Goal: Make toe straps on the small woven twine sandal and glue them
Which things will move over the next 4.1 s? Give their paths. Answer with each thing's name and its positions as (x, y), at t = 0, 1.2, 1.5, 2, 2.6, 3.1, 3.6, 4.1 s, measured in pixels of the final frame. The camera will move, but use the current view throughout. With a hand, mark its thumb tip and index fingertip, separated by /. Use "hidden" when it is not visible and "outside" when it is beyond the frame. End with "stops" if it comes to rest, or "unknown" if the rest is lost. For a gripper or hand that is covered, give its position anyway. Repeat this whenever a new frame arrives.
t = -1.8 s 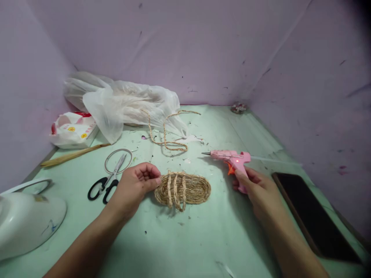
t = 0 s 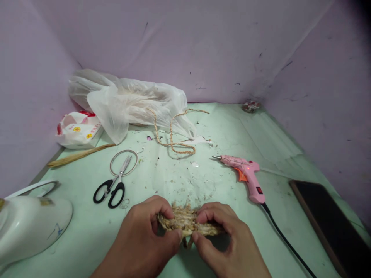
small woven twine sandal: (188, 222) (185, 225) (185, 226) (184, 219) (192, 203) (186, 200) (190, 201) (192, 201)
left hand: (172, 232)/(170, 226) (168, 232)/(170, 234) (165, 233)/(168, 235) (171, 218)/(167, 221) (169, 184)/(173, 176) (176, 185)/(183, 185) (173, 196)/(174, 194) (186, 188)/(184, 190)
right hand: (201, 234)/(200, 229) (200, 233)/(198, 228) (200, 232)/(198, 231) (209, 229)/(204, 219) (210, 197)/(206, 191) (201, 195)/(193, 185) (205, 196)/(202, 175) (202, 195)/(194, 182)

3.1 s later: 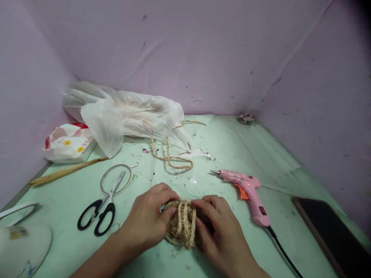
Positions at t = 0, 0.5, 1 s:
small woven twine sandal: (184, 224) (188, 226) (191, 228)
left hand: (173, 207)/(181, 206) (169, 220)/(170, 217) (184, 212)/(182, 214)
right hand: (200, 218)/(191, 206) (205, 219)/(201, 195) (201, 221)/(193, 205)

